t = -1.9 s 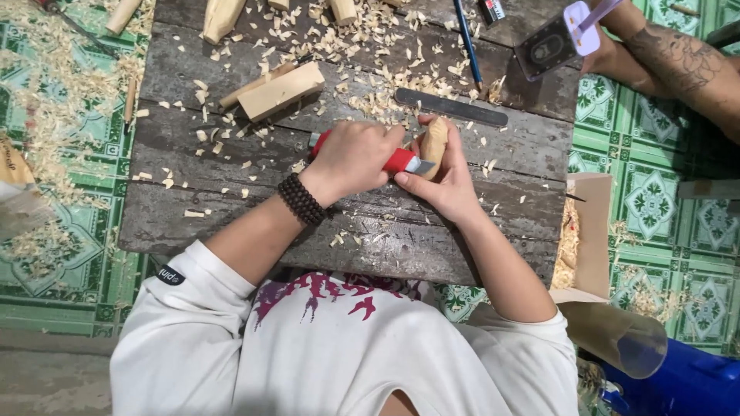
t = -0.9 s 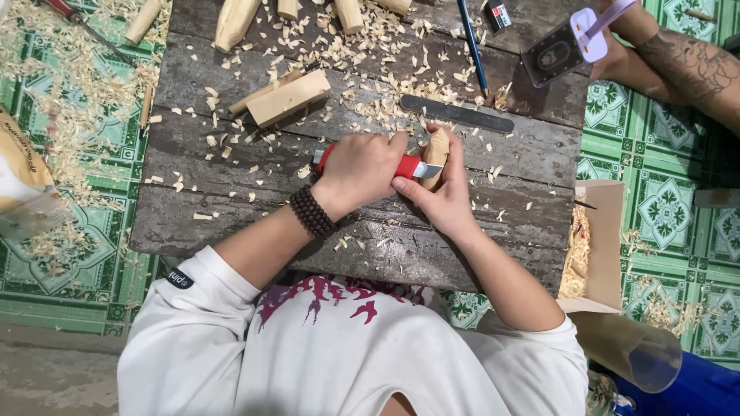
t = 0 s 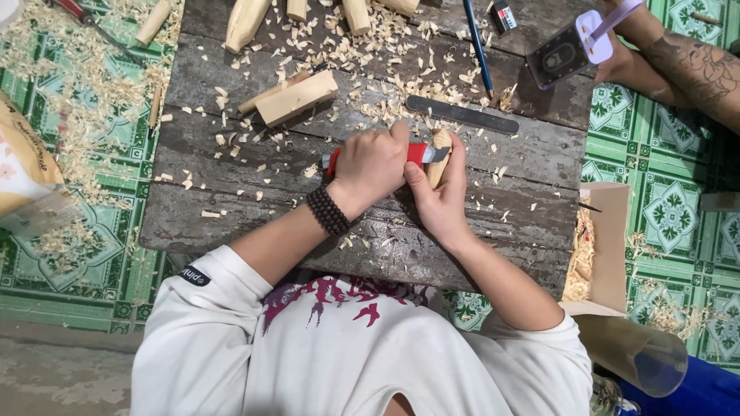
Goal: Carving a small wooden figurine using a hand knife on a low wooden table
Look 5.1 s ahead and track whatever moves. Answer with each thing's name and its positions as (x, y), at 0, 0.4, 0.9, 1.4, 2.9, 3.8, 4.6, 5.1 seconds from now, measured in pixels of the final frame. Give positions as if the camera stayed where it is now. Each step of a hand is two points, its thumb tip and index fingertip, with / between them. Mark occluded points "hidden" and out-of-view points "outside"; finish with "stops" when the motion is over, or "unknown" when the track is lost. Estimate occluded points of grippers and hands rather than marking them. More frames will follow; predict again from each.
left hand: (403, 155)/(393, 146) (396, 165)/(392, 148) (398, 151)/(390, 144) (395, 148)/(393, 142) (404, 162)/(393, 143) (398, 161)/(395, 141) (397, 164)/(388, 148) (397, 169)/(389, 150)
right hand: (408, 165)/(442, 130) (400, 178)/(440, 122) (398, 170)/(431, 132) (401, 162)/(428, 138) (399, 169)/(437, 128) (397, 175)/(420, 139) (393, 176)/(444, 114) (392, 174)/(436, 122)

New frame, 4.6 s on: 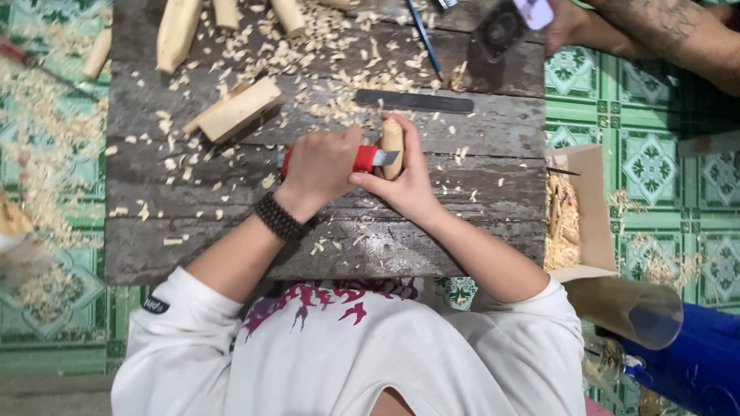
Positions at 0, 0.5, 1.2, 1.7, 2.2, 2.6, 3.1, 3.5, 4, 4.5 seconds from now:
small carved wooden figurine: (392, 149) (391, 149) (395, 148) (392, 147) (389, 152) (399, 145) (408, 153) (406, 153) (395, 151) (399, 150)
left hand: (359, 163)/(346, 149) (359, 168)/(348, 150) (353, 167)/(356, 136) (350, 170)/(348, 147) (351, 171)/(352, 138) (362, 167)/(360, 143) (360, 166)/(359, 144) (359, 168)/(357, 145) (354, 175)/(348, 157) (359, 167)/(349, 147)
right hand: (349, 175)/(388, 107) (350, 173)/(384, 115) (362, 171)/(392, 120) (355, 174)/(386, 118) (354, 176)/(383, 134) (369, 163)/(383, 133) (434, 122)/(392, 137) (435, 126)/(381, 128) (357, 182)/(383, 117) (361, 170)/(387, 128)

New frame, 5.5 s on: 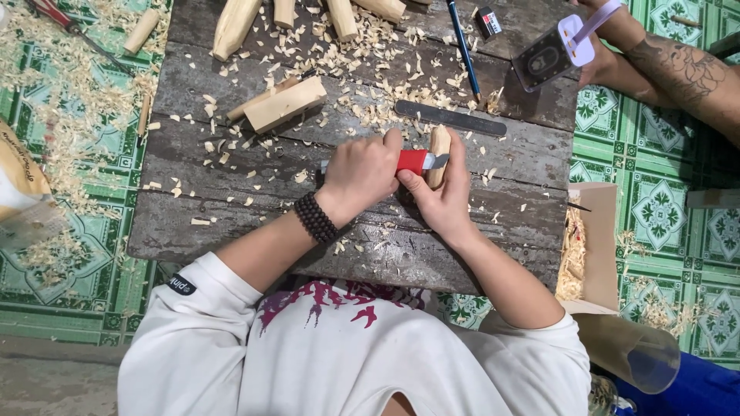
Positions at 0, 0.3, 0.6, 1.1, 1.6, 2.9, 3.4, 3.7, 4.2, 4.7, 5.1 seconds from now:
red-handled utility knife: (409, 162) (407, 157) (410, 151) (400, 149) (399, 151) (404, 141) (398, 142) (400, 150) stops
left hand: (389, 167)/(386, 150) (388, 161)/(383, 148) (391, 147)/(384, 141) (386, 155)/(384, 138) (388, 148)/(389, 134) (382, 150)/(379, 130) (380, 151)/(379, 131) (390, 163)/(382, 141) (384, 161)/(379, 140) (386, 153)/(379, 136) (383, 163)/(377, 142)
right hand: (393, 172)/(436, 131) (394, 172)/(433, 133) (398, 164)/(432, 132) (410, 168)/(434, 142) (429, 156)/(426, 135) (403, 150)/(424, 128) (404, 153)/(430, 128) (392, 170)/(426, 125) (399, 163)/(421, 129) stops

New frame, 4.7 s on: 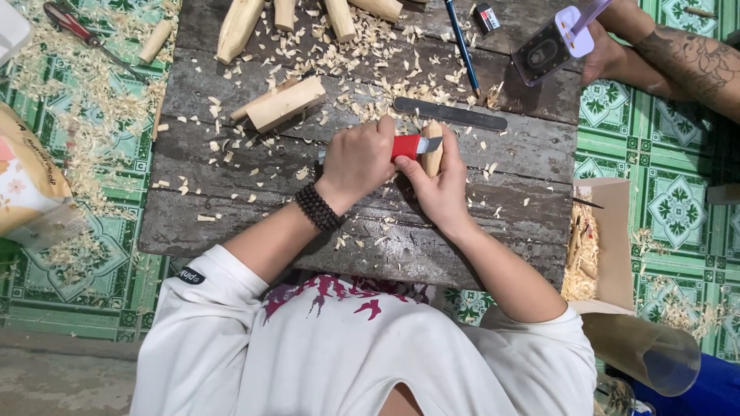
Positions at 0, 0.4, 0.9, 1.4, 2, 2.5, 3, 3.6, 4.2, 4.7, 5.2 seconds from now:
left hand: (390, 152)/(382, 136) (387, 162)/(380, 142) (382, 160)/(381, 142) (394, 166)/(386, 140) (383, 151)/(383, 137) (386, 150)/(378, 132) (405, 169)/(388, 137) (398, 166)/(386, 140) (392, 157)/(388, 141) (388, 157)/(387, 146) (387, 154)/(384, 142)

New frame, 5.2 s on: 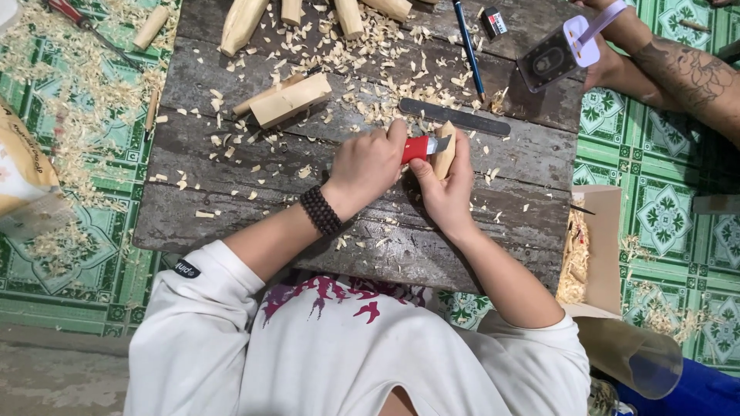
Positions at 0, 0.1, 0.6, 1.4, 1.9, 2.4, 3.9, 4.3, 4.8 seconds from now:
red-handled utility knife: (413, 149) (415, 145) (407, 153) (401, 144) (406, 155) (407, 164) stops
small carved wooden figurine: (444, 150) (443, 151) (442, 154) (444, 165) (448, 163) (446, 167) (437, 168) stops
left hand: (392, 152)/(391, 140) (393, 147)/(393, 138) (393, 162)/(394, 142) (394, 150)/(391, 137) (397, 158)/(398, 143) (395, 171)/(402, 150) (395, 164)/(396, 147) (396, 168)/(392, 151) (394, 166)/(387, 152)
right hand: (409, 161)/(439, 130) (411, 156)/(436, 130) (408, 166)/(431, 132) (454, 153)/(432, 142) (444, 167)/(435, 134) (411, 180)/(430, 160) (422, 168)/(418, 147) (399, 174)/(423, 162) (400, 173)/(428, 164)

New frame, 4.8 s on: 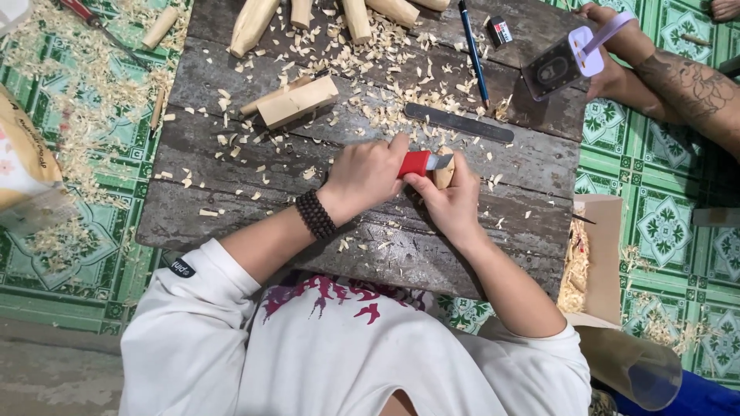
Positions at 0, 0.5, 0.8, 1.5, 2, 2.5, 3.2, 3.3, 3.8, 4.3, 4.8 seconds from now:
left hand: (399, 170)/(393, 155) (394, 172)/(387, 153) (395, 173)/(389, 155) (397, 172)/(393, 154) (401, 171)/(393, 153) (420, 171)/(412, 144) (407, 166)/(412, 153) (405, 164)/(412, 150) (407, 171)/(411, 157) (403, 169)/(409, 157) (404, 167)/(410, 151)
right hand: (405, 177)/(433, 168) (404, 177)/(431, 153) (399, 173)/(425, 162) (402, 166)/(423, 164) (401, 167)/(421, 158) (403, 175)/(430, 153) (412, 177)/(433, 152) (416, 174)/(431, 153) (405, 177)/(432, 167) stops

